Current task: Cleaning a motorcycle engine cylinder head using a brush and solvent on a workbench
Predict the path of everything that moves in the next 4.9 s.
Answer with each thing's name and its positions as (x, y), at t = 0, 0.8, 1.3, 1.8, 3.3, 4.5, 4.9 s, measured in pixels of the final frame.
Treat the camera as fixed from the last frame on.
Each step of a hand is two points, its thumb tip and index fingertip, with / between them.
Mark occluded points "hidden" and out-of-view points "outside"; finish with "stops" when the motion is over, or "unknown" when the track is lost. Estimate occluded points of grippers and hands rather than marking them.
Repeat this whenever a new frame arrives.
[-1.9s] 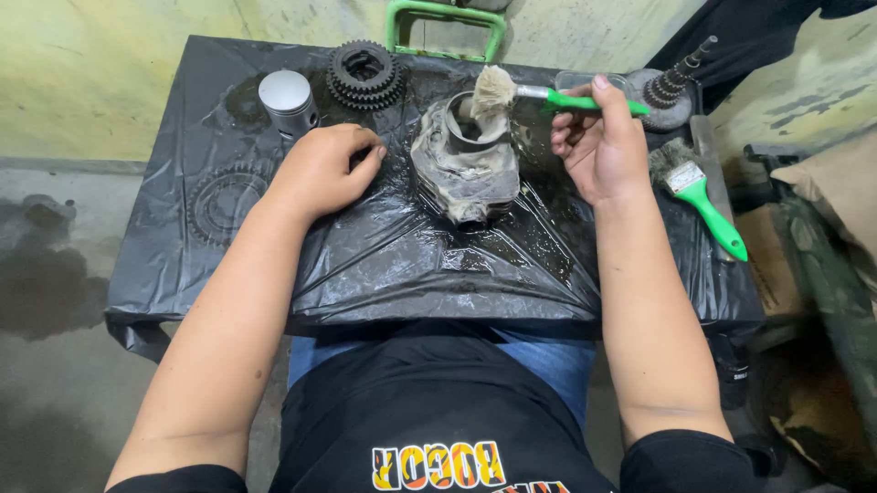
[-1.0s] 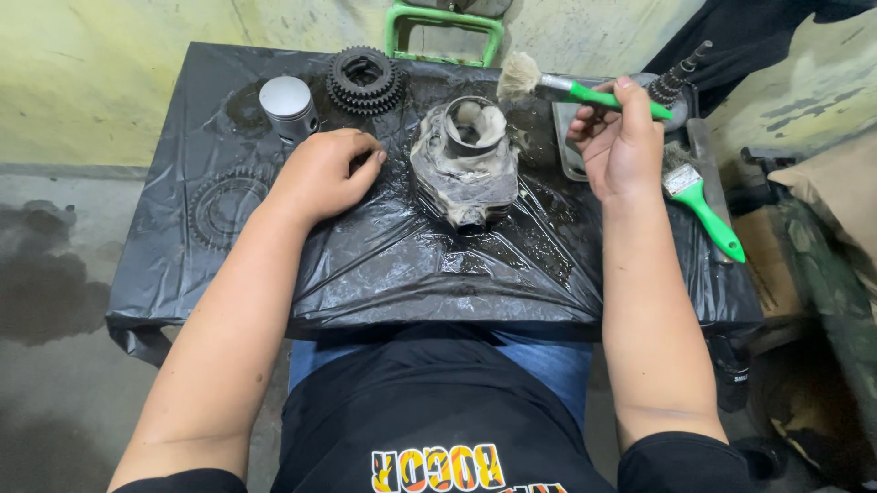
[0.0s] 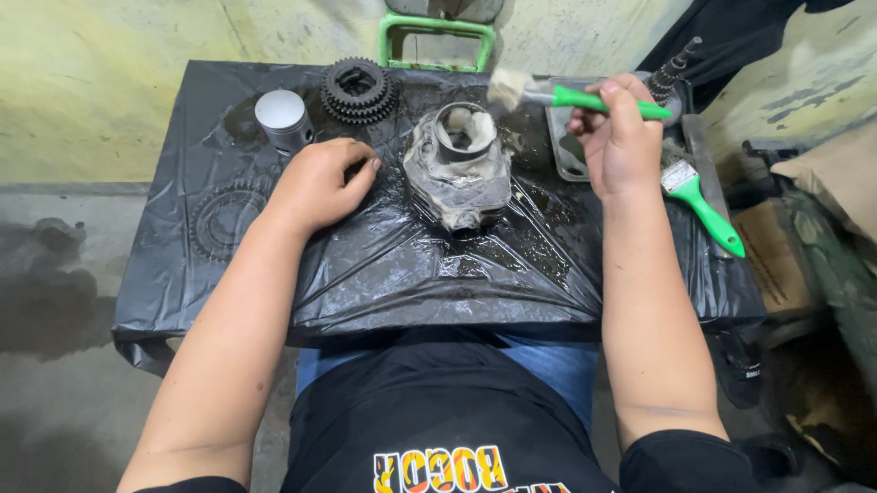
green-handled brush with soapy bristles: (575, 99) (552, 111) (587, 106) (566, 117) (535, 117) (538, 104) (532, 103)
right hand: (605, 87)/(599, 97) (581, 92)/(573, 100) (619, 89)/(613, 97) (602, 86)/(591, 101) (572, 117)/(561, 110) (565, 101)/(556, 99) (558, 98)/(548, 99)

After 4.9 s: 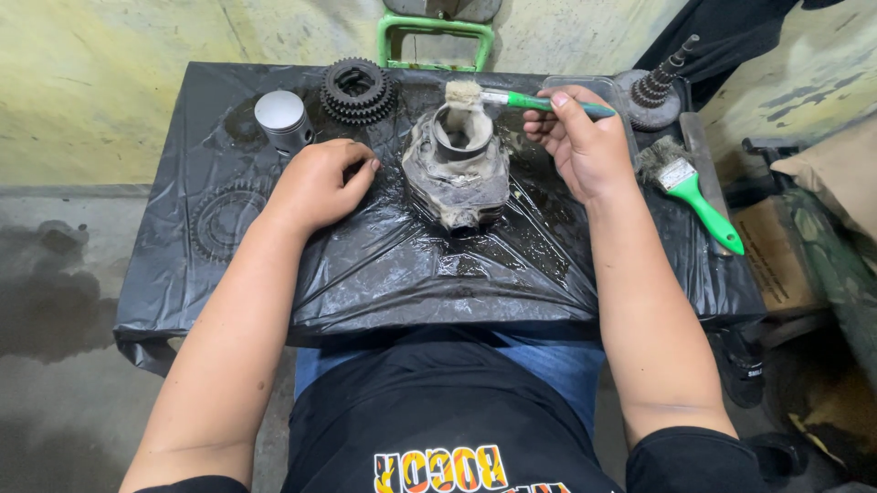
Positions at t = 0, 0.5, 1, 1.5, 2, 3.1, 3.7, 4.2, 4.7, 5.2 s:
green-handled brush with soapy bristles: (529, 101) (524, 107) (537, 96) (508, 120) (549, 122) (558, 129) (540, 152) (449, 153) (385, 94) (393, 81)
left hand: (373, 167)/(373, 170) (373, 166)/(372, 169) (373, 167)/(373, 168) (372, 165)/(376, 163) (372, 166)/(376, 163) (372, 165)/(375, 162) (373, 150)/(379, 145) (340, 127)/(348, 100) (327, 118)/(336, 102) (328, 119)/(343, 113)
right hand: (555, 97)/(545, 98) (547, 100)/(537, 103) (568, 97)/(555, 91) (525, 125)/(516, 110) (576, 110)/(564, 110) (611, 101)/(582, 118) (558, 115)/(550, 136) (443, 127)/(450, 144) (351, 53)/(399, 75) (349, 38)/(370, 52)

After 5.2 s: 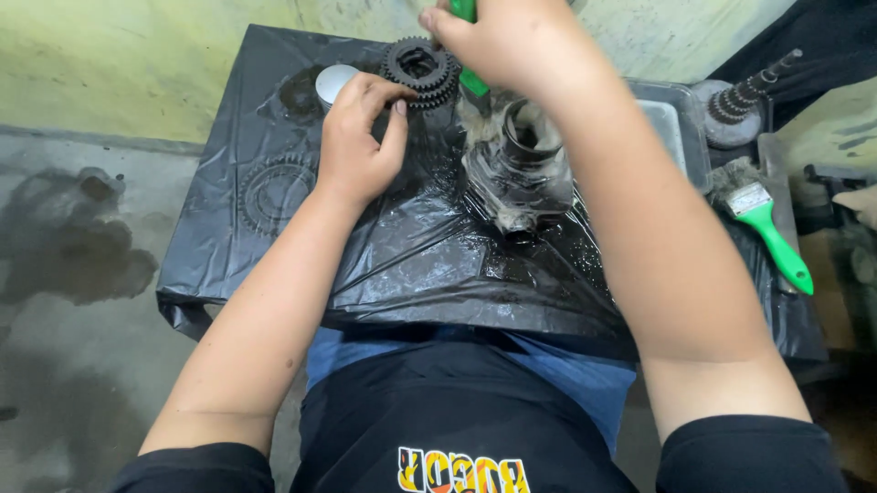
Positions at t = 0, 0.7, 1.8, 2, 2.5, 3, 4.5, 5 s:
green-handled brush with soapy bristles: (470, 68) (458, 66) (462, 78) (465, 75) (460, 82) (540, 145) (641, 116) (640, 112)
left hand: (398, 102)/(414, 97) (399, 108)/(415, 101) (402, 108)/(416, 103) (403, 109)/(418, 105) (404, 112)/(419, 105) (406, 114)/(421, 109) (412, 118)/(427, 115) (413, 120)/(428, 116)
right hand: (432, 17)/(450, 34) (430, 37)/(471, 44) (438, 49)/(472, 62) (444, 46)/(489, 58) (432, 60)/(464, 66) (527, 112)/(551, 138) (664, 67)/(642, 100) (662, 62)/(642, 97)

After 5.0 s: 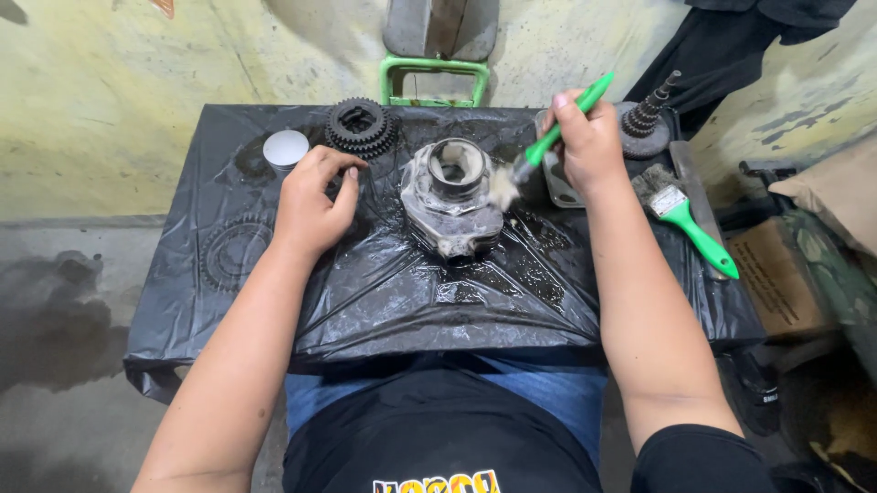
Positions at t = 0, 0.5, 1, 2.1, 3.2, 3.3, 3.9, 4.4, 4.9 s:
left hand: (350, 172)/(363, 166) (350, 172)/(363, 167) (355, 176)/(368, 170) (360, 181)/(372, 175) (362, 184)/(374, 178) stops

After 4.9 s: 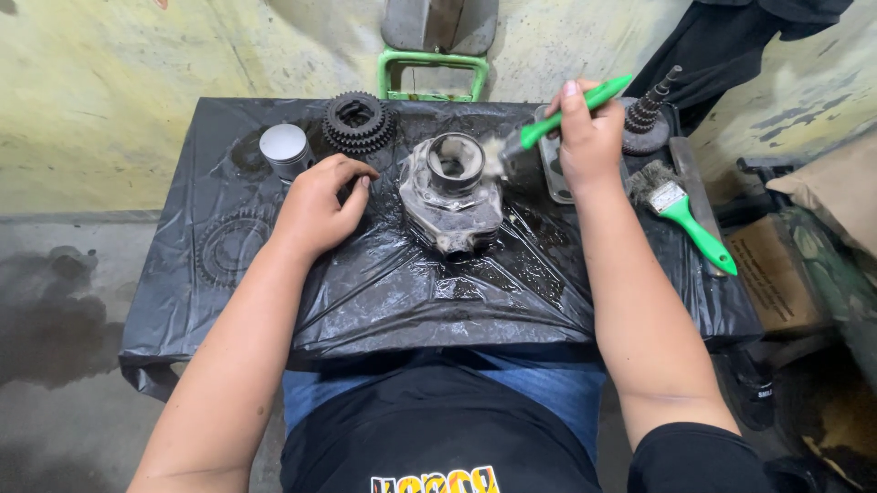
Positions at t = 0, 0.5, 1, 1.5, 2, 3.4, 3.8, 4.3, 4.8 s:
grey metal engine cylinder: (451, 194) (451, 194) (451, 194) (451, 194) (451, 194) (463, 207) stops
left hand: (364, 182)/(374, 177) (363, 181)/(375, 177) (363, 183)/(375, 179) (365, 183)/(376, 178) (384, 181)/(385, 155) (479, 208)/(453, 153) (478, 210)/(453, 155) (477, 205)/(448, 149) (477, 214)/(453, 152)

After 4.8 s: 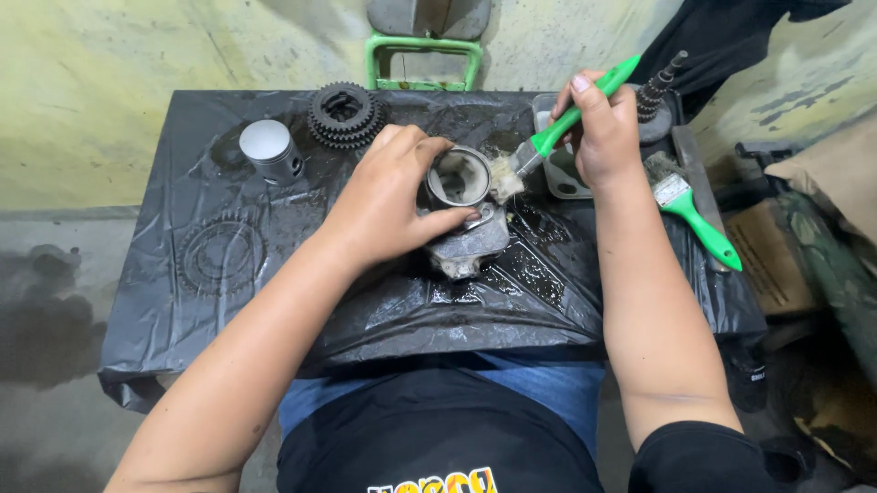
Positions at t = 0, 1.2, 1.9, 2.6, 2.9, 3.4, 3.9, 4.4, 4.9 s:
left hand: (475, 216)/(447, 148) (471, 212)/(443, 146) (474, 216)/(446, 152) (487, 219)/(443, 154) (488, 227)/(451, 161) (487, 229)/(451, 160) (485, 225)/(448, 159) (483, 217)/(447, 147) (478, 214)/(451, 141)

